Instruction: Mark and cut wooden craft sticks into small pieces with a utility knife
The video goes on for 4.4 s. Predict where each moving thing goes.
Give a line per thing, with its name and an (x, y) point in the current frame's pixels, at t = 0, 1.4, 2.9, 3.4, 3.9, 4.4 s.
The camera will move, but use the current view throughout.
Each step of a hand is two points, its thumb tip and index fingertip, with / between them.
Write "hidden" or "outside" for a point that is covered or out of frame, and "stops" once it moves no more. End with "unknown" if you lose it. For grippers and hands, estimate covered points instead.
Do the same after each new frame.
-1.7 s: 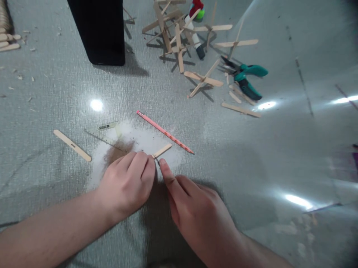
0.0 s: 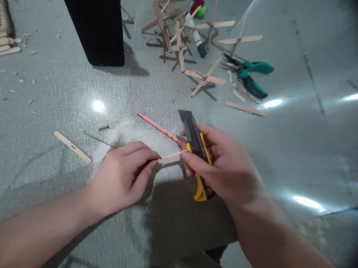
yellow utility knife: (197, 155) (177, 190) (180, 197) (180, 195) (182, 193) (183, 194)
notched wooden craft stick: (162, 161) (158, 167) stops
left hand: (154, 162)/(160, 163) (152, 185)/(157, 172) (153, 184)/(157, 171) (149, 181)/(156, 171) (151, 179)/(157, 169) (154, 176)/(154, 174)
right hand: (180, 153)/(180, 141) (193, 216)/(177, 192) (182, 209)/(166, 194) (182, 208)/(166, 190) (182, 206)/(168, 189) (183, 201)/(170, 192)

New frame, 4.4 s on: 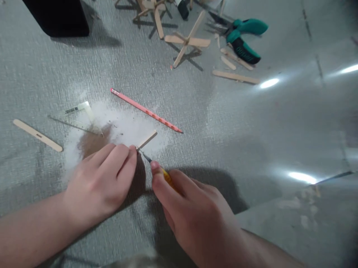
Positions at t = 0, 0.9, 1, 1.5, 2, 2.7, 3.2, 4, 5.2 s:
yellow utility knife: (165, 175) (196, 150) (194, 147) (192, 140) (185, 139) (186, 130) (191, 128) (190, 131) (194, 158)
notched wooden craft stick: (138, 148) (149, 157) (149, 157) (150, 157) (134, 158) (135, 157) (133, 150) (130, 146) (127, 150)
left hand: (131, 159)/(133, 158) (141, 161)/(146, 158) (142, 164)/(146, 159) (140, 163)/(147, 159) (127, 161)/(126, 167) (123, 160)/(127, 165) (129, 156)/(124, 141) (123, 153)/(116, 132) (123, 158)/(117, 138)
right hand: (163, 182)/(152, 175) (183, 154)/(188, 132) (177, 151)/(186, 128) (170, 148)/(186, 126) (163, 150)/(174, 127) (156, 153)/(169, 134) (159, 146)/(172, 134) (155, 146)/(171, 135) (156, 154)/(160, 156)

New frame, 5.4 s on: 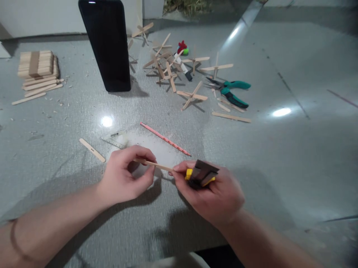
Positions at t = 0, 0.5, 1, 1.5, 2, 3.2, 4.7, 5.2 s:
yellow utility knife: (200, 175) (198, 174) (196, 173) (208, 158) (205, 158) (186, 167) (190, 152) (190, 152)
notched wooden craft stick: (156, 165) (157, 168) (157, 168) (161, 164) (161, 164) (155, 150) (164, 164) (164, 165)
left hand: (152, 170)/(154, 162) (151, 172)/(155, 169) (150, 174)/(158, 169) (155, 174)/(164, 163) (158, 170)/(163, 165) (158, 162)/(157, 151) (167, 177)/(158, 159) (167, 178)/(159, 161)
right hand: (176, 169)/(177, 171) (179, 168)/(177, 170) (178, 168)/(179, 168) (179, 164)/(188, 158) (178, 164)/(188, 158) (183, 168)/(173, 158) (167, 165)/(178, 144) (167, 164)/(179, 147)

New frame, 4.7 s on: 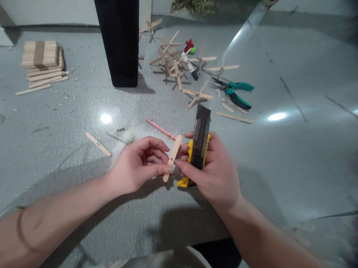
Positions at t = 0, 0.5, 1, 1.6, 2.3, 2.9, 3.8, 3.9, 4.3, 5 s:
yellow utility knife: (199, 147) (196, 148) (199, 144) (190, 146) (193, 145) (201, 142) (180, 146) (178, 147) (251, 128) (146, 137)
notched wooden craft stick: (172, 159) (172, 159) (174, 162) (167, 154) (164, 152) (155, 143) (127, 125) (127, 125) (129, 125) (130, 131)
left hand: (175, 171)/(166, 154) (175, 172)/(167, 156) (177, 176)/(172, 152) (172, 165)/(166, 148) (170, 162)/(164, 148) (158, 147)/(159, 139) (130, 127)/(126, 119) (130, 128)/(127, 119) (132, 127)/(129, 120) (132, 134)/(129, 124)
right hand: (175, 160)/(186, 140) (174, 159)/(187, 142) (182, 154)/(194, 139) (177, 154)/(186, 139) (176, 151)/(183, 140) (184, 150)/(188, 137) (178, 152)/(175, 141) (179, 152)/(177, 141) (230, 133)/(238, 126) (155, 144)/(152, 132)

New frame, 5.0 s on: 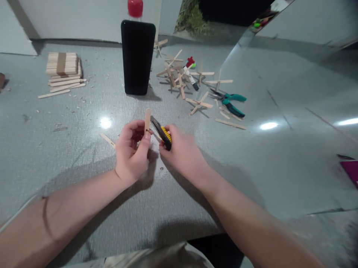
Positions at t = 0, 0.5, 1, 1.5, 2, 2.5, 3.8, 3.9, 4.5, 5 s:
yellow utility knife: (164, 136) (215, 129) (187, 131) (231, 169) stops
notched wooden craft stick: (147, 131) (186, 162) (171, 145) (168, 152) (175, 146) (168, 144) (181, 157) (191, 164) (176, 165) (168, 168)
slotted wooden craft stick: (110, 141) (110, 141) (110, 141) (110, 141) (108, 148) (115, 145) (143, 146) (143, 149) (147, 155) (148, 158)
left hand: (149, 134)/(147, 125) (177, 166)/(185, 159) (173, 156)/(170, 148) (170, 155)/(160, 133) (117, 145)/(116, 134) (120, 147)/(118, 136) (142, 150)/(142, 142) (143, 151)/(143, 143) (147, 160)/(149, 153) (148, 163)/(149, 151)
right hand: (164, 144)/(161, 134) (202, 134)/(202, 125) (181, 133)/(176, 127) (171, 154)/(169, 155) (171, 148)/(169, 145) (167, 149)/(163, 139) (175, 161)/(175, 163) (181, 165)/(183, 171) (176, 169)/(174, 163) (169, 172)/(166, 168)

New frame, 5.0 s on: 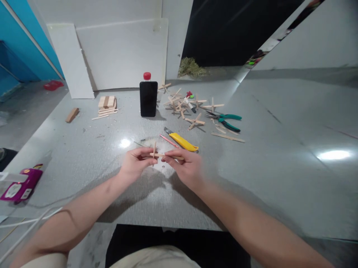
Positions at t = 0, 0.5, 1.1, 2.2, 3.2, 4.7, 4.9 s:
notched wooden craft stick: (164, 156) (160, 154) (160, 158) stops
slotted wooden craft stick: (154, 153) (155, 153) (159, 160) (157, 156) stops
left hand: (153, 155)/(155, 151) (155, 158)/(153, 151) (154, 160)/(155, 156) (159, 162)/(156, 154) (159, 162)/(156, 155) (161, 165)/(159, 159) (160, 163)/(157, 158)

